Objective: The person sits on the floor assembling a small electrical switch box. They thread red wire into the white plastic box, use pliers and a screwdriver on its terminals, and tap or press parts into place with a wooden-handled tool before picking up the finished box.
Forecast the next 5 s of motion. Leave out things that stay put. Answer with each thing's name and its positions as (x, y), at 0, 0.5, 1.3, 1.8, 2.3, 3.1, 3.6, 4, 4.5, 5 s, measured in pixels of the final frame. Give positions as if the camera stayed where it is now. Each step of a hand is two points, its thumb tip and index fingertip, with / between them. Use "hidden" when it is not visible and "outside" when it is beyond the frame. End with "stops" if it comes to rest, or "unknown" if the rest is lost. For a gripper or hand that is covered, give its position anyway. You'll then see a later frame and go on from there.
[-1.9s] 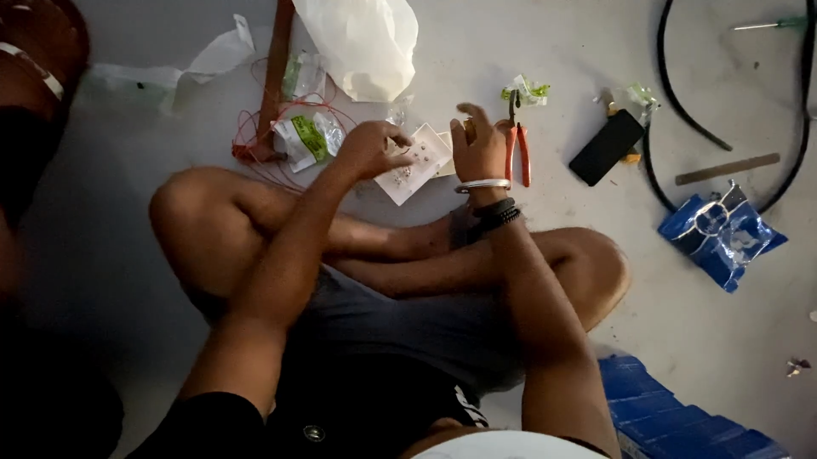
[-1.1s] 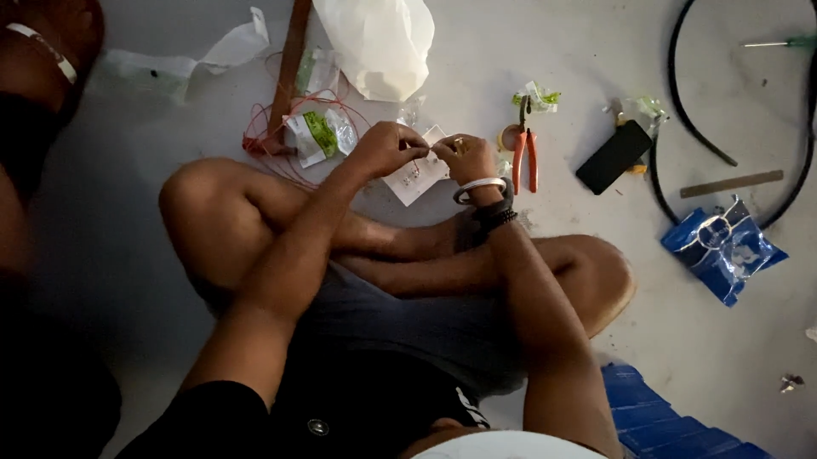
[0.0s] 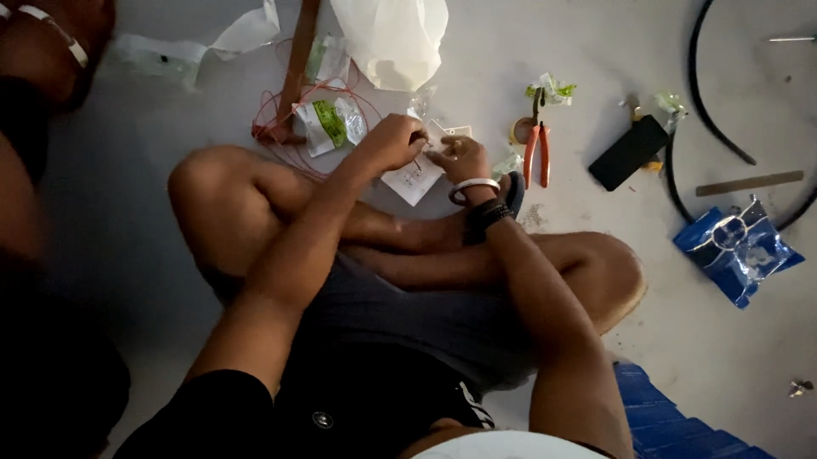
left hand: (426, 144)/(424, 138) (405, 147)/(412, 143) (407, 150)/(411, 147) (415, 148)/(420, 145) (418, 148)/(426, 146) (428, 154)/(426, 148) stops
right hand: (430, 155)/(440, 143) (431, 165)/(442, 145) (430, 167)/(440, 146) (431, 168)/(442, 146) (433, 166)/(443, 146) (446, 157)/(447, 143) (458, 136)/(470, 124) (449, 135)/(463, 125) (450, 132)/(464, 123) (445, 133)/(459, 127)

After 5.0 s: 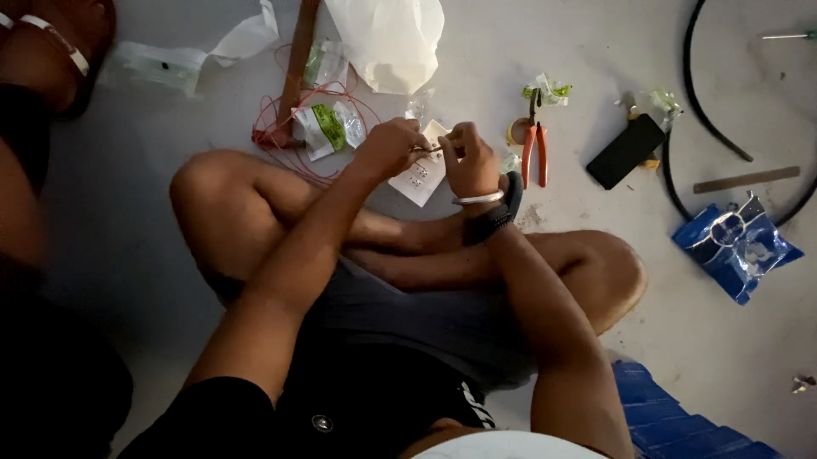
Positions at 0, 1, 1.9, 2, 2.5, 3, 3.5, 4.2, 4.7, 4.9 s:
white switch plate: (424, 166) (422, 165) (422, 166) (423, 165) (419, 165) (417, 166) (417, 168) (419, 174) (417, 178) (429, 187)
small yellow screwdriver: (444, 147) (439, 148) (439, 146) (438, 146) (434, 145) (433, 147) (436, 150) (464, 166) (449, 173) (454, 162)
left hand: (426, 157)/(426, 149) (427, 155)/(426, 148) (425, 154)/(425, 146) (426, 155)/(425, 148) (425, 155)/(423, 147) (422, 156)/(422, 149) (421, 157)/(419, 148) (420, 152)/(414, 149) (419, 163)/(412, 154) (420, 179)/(422, 164)
right hand: (441, 138)/(455, 132) (438, 146)/(442, 130) (440, 145)/(442, 126) (437, 144)/(440, 129) (434, 145)/(436, 126) (437, 147)/(437, 131) (441, 143)/(441, 128) (453, 168)/(471, 167) (440, 178)/(456, 186) (447, 167)/(461, 171)

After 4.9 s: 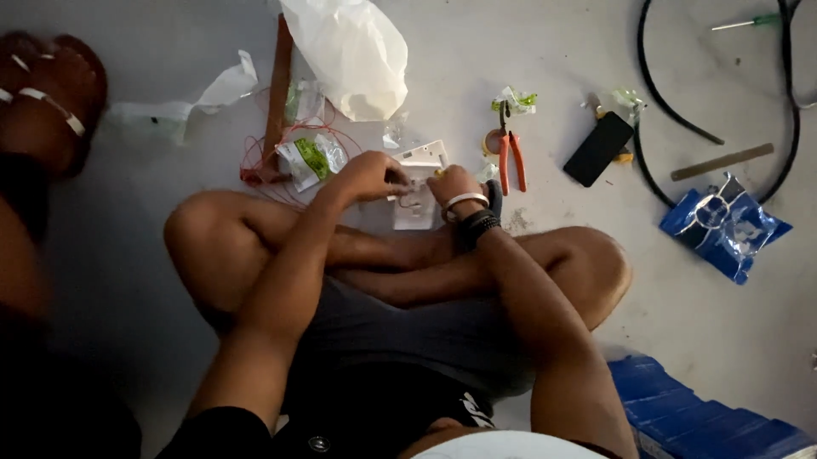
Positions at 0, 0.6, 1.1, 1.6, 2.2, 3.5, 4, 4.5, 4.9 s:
white switch plate: (415, 200) (431, 179) (436, 163) (445, 174) (443, 139) (400, 134) (409, 151) (408, 167) (412, 161)
white switch box base: (424, 158) (424, 158) (424, 158) (424, 158) (424, 158) (424, 158) (424, 158) (416, 178) (417, 170)
small yellow screwdriver: (438, 173) (459, 142) (467, 142) (465, 138) hidden (460, 130) (453, 141) (444, 145) (452, 140)
left hand: (403, 194)/(404, 180) (423, 182)/(407, 172) (418, 171)/(406, 159) (413, 174)/(441, 163) (415, 150)/(412, 143) (392, 149)/(388, 153) (374, 135)/(358, 119) (381, 167)/(372, 152) (398, 198)/(387, 139)
right hand: (431, 179)/(446, 181) (454, 145)/(458, 137) (458, 143)/(463, 131) (462, 163)/(464, 148) (462, 140)/(463, 131) (450, 125)/(447, 125) (441, 145)/(439, 126) (438, 143)/(441, 140) (446, 140)/(450, 141)

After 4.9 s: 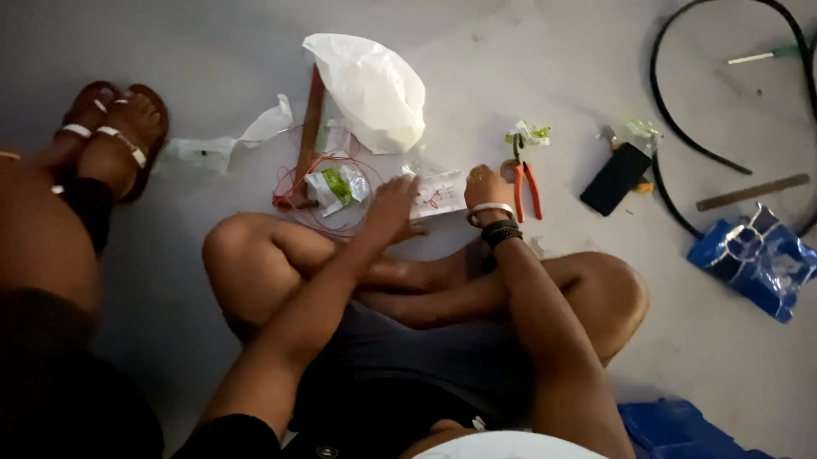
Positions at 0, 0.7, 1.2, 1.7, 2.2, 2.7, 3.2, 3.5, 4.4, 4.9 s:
white switch plate: (437, 194) (427, 179) (430, 168) (430, 187) (435, 207) stops
white switch box base: (438, 201) (431, 186) (432, 171) (432, 188) (434, 204) stops
small yellow screwdriver: (477, 175) hidden hidden hidden hidden hidden hidden (578, 327) (492, 334) (519, 324)
wooden-handled hammer: (309, 135) (309, 135) (309, 135) (309, 135) (279, 141) (207, 124) (111, 156) (130, 152) (142, 148) (188, 135)
coil of thin red wire: (331, 195) (331, 195) (331, 195) (331, 195) (331, 195) (320, 219) (300, 220) (307, 214) stops
clear wrapper with green label: (337, 186) (337, 186) (337, 186) (337, 186) (337, 186) (304, 213) (284, 208) (295, 194) (276, 194) (274, 188)
left hand: (424, 228)/(415, 174) (423, 210)/(407, 162) (418, 200)/(393, 153) (422, 209)/(404, 161) (280, 138)/(273, 142) (257, 119)/(243, 129) (116, 124)/(146, 132) (128, 121)/(160, 138) (156, 113)/(181, 128) (205, 102)/(211, 120)
right hand: (471, 175)/(475, 176) (496, 167)/(498, 163) (459, 162)/(467, 166) (480, 166)/(488, 153) (492, 139)/(494, 138) (494, 143)/(495, 142) (450, 169)/(461, 145) outside/(562, 251) outside/(479, 251) (497, 415)/(526, 256)

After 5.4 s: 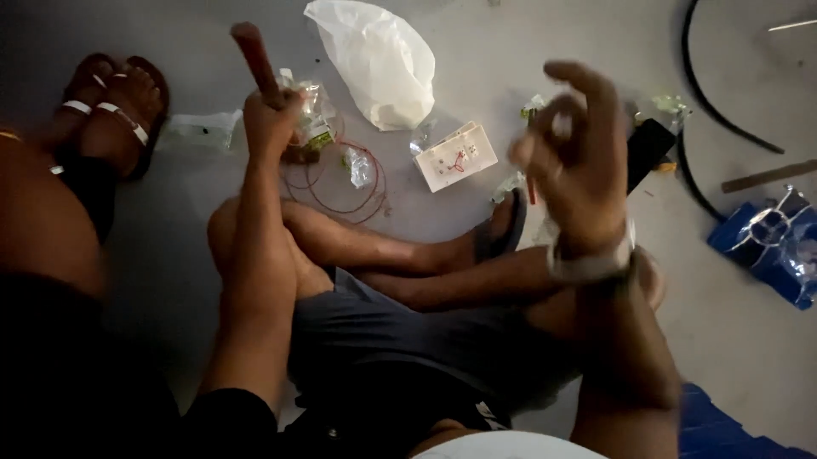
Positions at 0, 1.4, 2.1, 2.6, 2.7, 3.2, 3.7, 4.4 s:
wooden-handled hammer: (271, 92) (278, 83) (292, 86) (241, 73) (222, 80) (286, 99) (300, 100) (326, 116)
white plastic bag: (378, 64) (378, 64) (378, 64) (378, 64) (378, 64) (382, 79) (331, 111) (337, 117)
coil of thin red wire: (340, 176) (352, 182) (356, 187) (359, 203) stops
clear wrapper with green label: (318, 138) (322, 144) (327, 147) (327, 156) (327, 156) (327, 156) (327, 156) hidden
left hand: (295, 92)/(291, 101) (302, 115)/(284, 104) (306, 120)/(287, 114) (269, 104)/(256, 103) (251, 100)/(242, 98) (319, 109)/(316, 118) (321, 126)/(318, 137) (342, 148)/(331, 151)
right hand: (513, 139)/(554, 82) (535, 142)/(549, 150) (510, 142)/(527, 133) (521, 141)/(528, 136) (522, 135)/(528, 133) (386, 123)/(384, 104) (384, 123)/(378, 114) (414, 123)/(412, 88)

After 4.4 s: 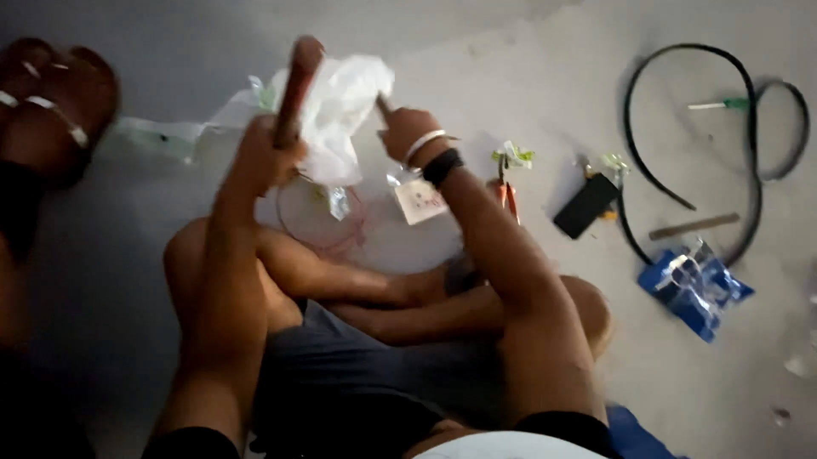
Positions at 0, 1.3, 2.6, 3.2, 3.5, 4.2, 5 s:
small yellow screwdriver: hidden (469, 136) (359, 200) (360, 147) hidden hidden hidden
wooden-handled hammer: (291, 112) (304, 128) (289, 117) (329, 131) (321, 117) (300, 89) (305, 99)
orange-handled pliers: (504, 191) (471, 159) (363, 190) (364, 165) (342, 134) (317, 110) (352, 137)
white plastic bag: (338, 115) (273, 128) (274, 131) (316, 115) (320, 113) (305, 105) (331, 142)
coil of thin red wire: (320, 214) (298, 215) (285, 210) (319, 215) (310, 212) (312, 193) (319, 187)
left hand: (303, 147)/(290, 148) (302, 158)/(294, 160) (304, 155)/(288, 154) (322, 167)/(315, 149) (312, 155)/(310, 129) (301, 127)/(292, 110) (332, 117)/(306, 117)
right hand: (376, 131)/(375, 98) (460, 141)/(466, 139) (366, 214)/(362, 183) (356, 119)/(352, 134) (361, 95)/(355, 108) (356, 111)/(356, 100) (382, 161)/(395, 159)

